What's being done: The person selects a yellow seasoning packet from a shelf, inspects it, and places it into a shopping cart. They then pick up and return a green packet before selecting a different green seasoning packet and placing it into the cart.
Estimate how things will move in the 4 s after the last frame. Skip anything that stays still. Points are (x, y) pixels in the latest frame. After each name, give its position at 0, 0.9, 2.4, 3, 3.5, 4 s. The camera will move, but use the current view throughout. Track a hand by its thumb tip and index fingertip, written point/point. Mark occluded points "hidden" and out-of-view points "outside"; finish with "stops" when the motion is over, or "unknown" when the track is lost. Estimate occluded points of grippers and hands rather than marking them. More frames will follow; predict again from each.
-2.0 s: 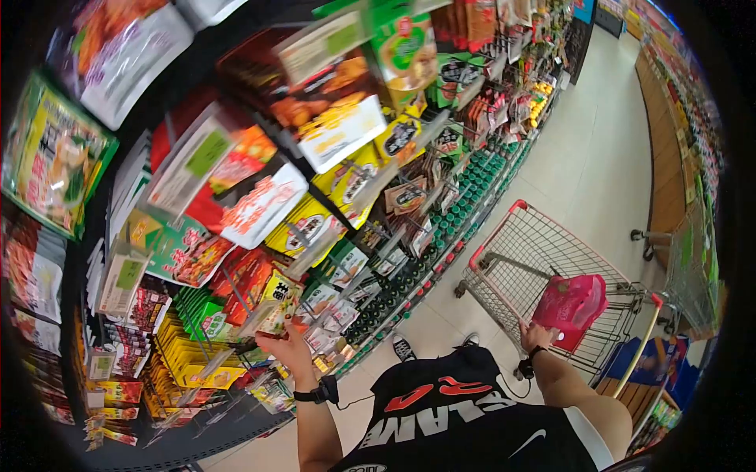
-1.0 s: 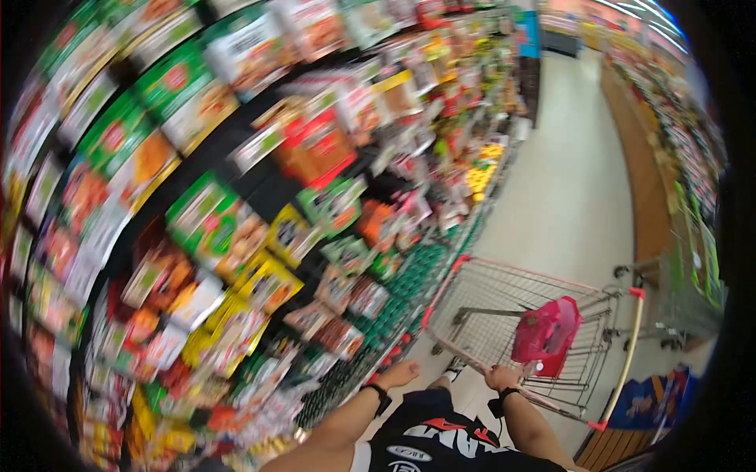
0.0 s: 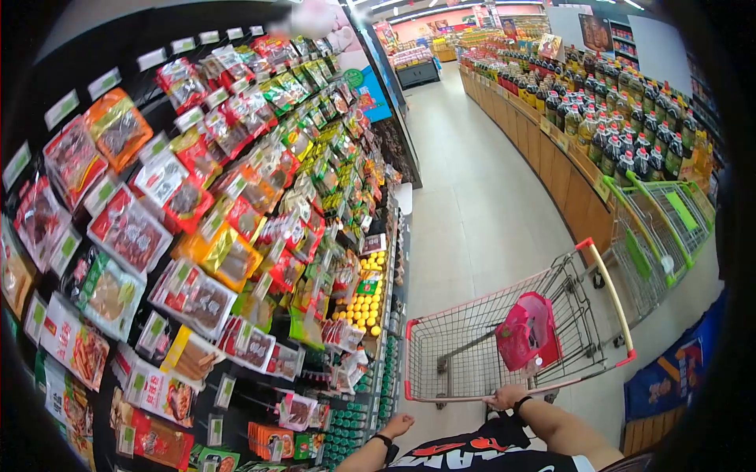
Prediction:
wire shopping cart with red trim: (510, 342) (497, 236) (454, 154) (448, 156) (444, 143) (443, 142)
left hand: (415, 422)/(412, 422) (433, 325)/(433, 330) (415, 215)/(416, 220) (378, 149)/(376, 150) (325, 118)/(313, 117) (322, 117)/(311, 121)
right hand: (485, 401)/(501, 401) (484, 272)/(496, 277) (444, 161)/(452, 166) (444, 164)/(451, 167) (434, 152)/(442, 158) (432, 149)/(439, 156)

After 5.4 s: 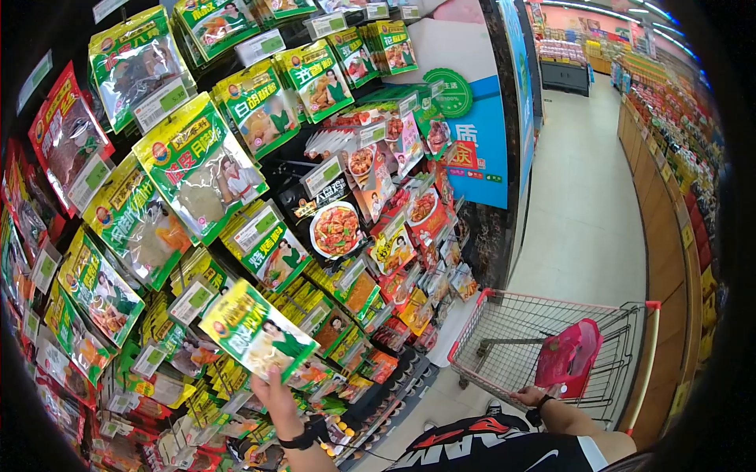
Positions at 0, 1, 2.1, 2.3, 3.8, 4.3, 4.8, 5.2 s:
green and yellow dumpling seasoning packet: (256, 330) (462, 357) (382, 374) (386, 389) (494, 323) (485, 320) (483, 310) (483, 308)
left hand: (273, 365)/(266, 352) (443, 385)/(431, 373) (392, 410)/(381, 390) (374, 395)/(358, 378) (468, 367)/(465, 361) (465, 382)/(461, 379) (462, 377)/(459, 374) (463, 376)/(460, 373)
right hand: (510, 394)/(517, 399) (466, 371)/(459, 363) (392, 389)/(387, 385) (402, 394)/(399, 393) (492, 327)/(491, 329) (479, 320)/(482, 320) (478, 314)/(484, 309) (479, 315)/(484, 308)

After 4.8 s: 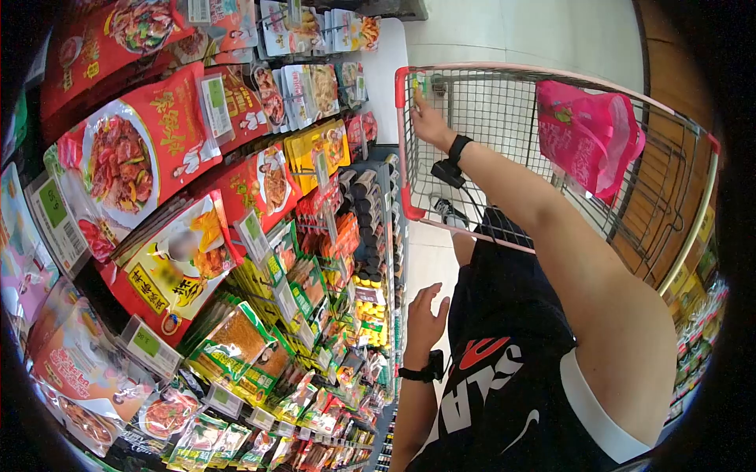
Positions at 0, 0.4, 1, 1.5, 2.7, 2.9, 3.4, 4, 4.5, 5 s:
green and yellow dumpling seasoning packet: (222, 438) (222, 438) (222, 438) (222, 438) (222, 438) (222, 438) (222, 438) (222, 438) (232, 449) (256, 465)
left hand: (447, 298)/(440, 286) (447, 294)/(440, 282) (446, 293)/(439, 281) (441, 295)/(435, 283) (439, 304)/(434, 292) (429, 308)/(424, 295) (401, 339)/(394, 328) (386, 357)/(379, 347) (388, 359)/(380, 349) (386, 364)/(378, 354)
right hand: (413, 109)/(417, 88) (416, 113)/(417, 90) (417, 111)/(421, 95) (412, 103)/(414, 91) (446, 116)/(448, 121) (472, 133)/(468, 135) outside/(282, 453) (242, 455)/(238, 434) (253, 457)/(250, 450) outside/(253, 471)

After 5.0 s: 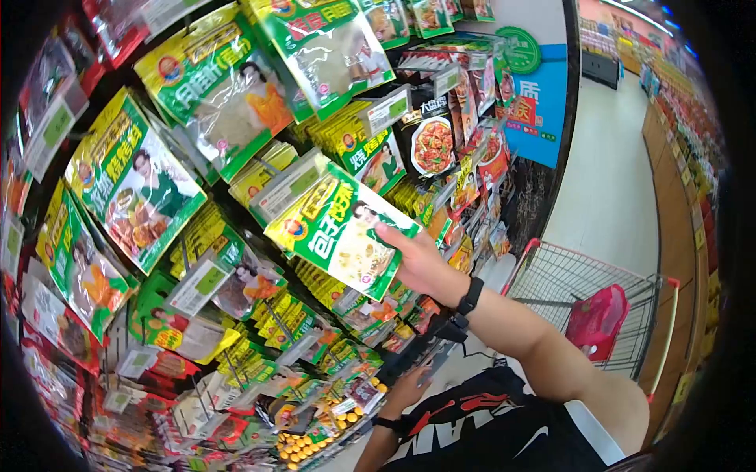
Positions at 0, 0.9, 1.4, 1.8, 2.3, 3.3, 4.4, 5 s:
green and yellow dumpling seasoning packet: (343, 230) (442, 285) (453, 280) (451, 282) (451, 287) (471, 303) (554, 289) (538, 283)
left hand: (430, 379)/(428, 369) (432, 330)/(434, 322) (440, 322)/(445, 315) (440, 323)/(443, 317) (450, 331)/(449, 323) (455, 330)/(452, 326) (542, 306)/(544, 286) (534, 313)/(533, 305)
right hand: (380, 226)/(365, 214) (479, 301)/(469, 307) (489, 304)/(489, 316) (488, 305)/(487, 318) (489, 304)/(487, 317) (470, 312)/(467, 308) (569, 292)/(561, 284) (540, 286)/(540, 274)

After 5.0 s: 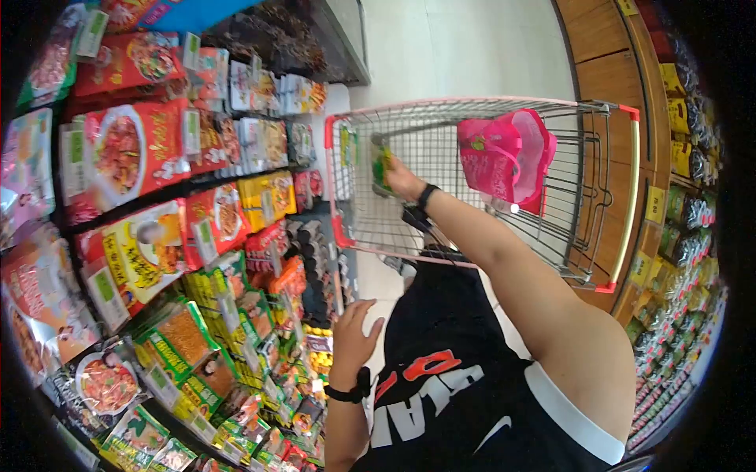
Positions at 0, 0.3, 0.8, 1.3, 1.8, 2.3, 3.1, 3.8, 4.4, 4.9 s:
wire shopping cart with red trim: (472, 189) (472, 189) (472, 189) (472, 189) (472, 189) (472, 189) (454, 180) (455, 175) (477, 189) (483, 198)
green and yellow dumpling seasoning packet: (382, 168) (370, 151) (356, 145) (348, 136) stops
green and yellow dumpling seasoning packet: (169, 459) (169, 459) (169, 459) (169, 459) (169, 459) (169, 459) (169, 459) (169, 459) (175, 459) (189, 470)
left hand: (379, 320)/(372, 302) (385, 326)/(376, 312) (373, 321)/(365, 308) (373, 321)/(365, 308) (374, 317)/(366, 304) (381, 318)/(373, 305) (327, 377)/(315, 368) outside outside outside
right hand: (385, 176)/(376, 152) (368, 159)/(360, 139) (356, 152)/(354, 132) (346, 145)/(354, 127) (342, 142)/(349, 122) (366, 172)/(370, 177) (369, 253)/(361, 230) (389, 251)/(389, 233) (401, 268)/(407, 260) (403, 275)/(405, 263)

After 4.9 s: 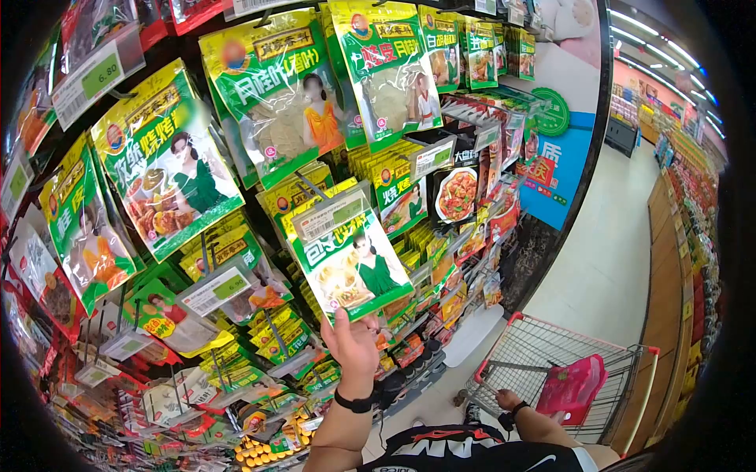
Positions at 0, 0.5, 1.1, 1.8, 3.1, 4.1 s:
green and yellow dumpling seasoning packet: (348, 254) (354, 265) (490, 320) (508, 370) (511, 352) (498, 345)
left hand: (336, 307)/(340, 291) (344, 331)/(345, 310) (457, 351)/(467, 336) (496, 377)/(494, 349) (490, 375)/(488, 374) (493, 382)/(490, 380)
right hand: (495, 395)/(496, 393) (494, 398)/(498, 394) (501, 377)/(499, 377) (516, 376)/(511, 371) (515, 350)/(511, 350) (503, 344)/(493, 351)

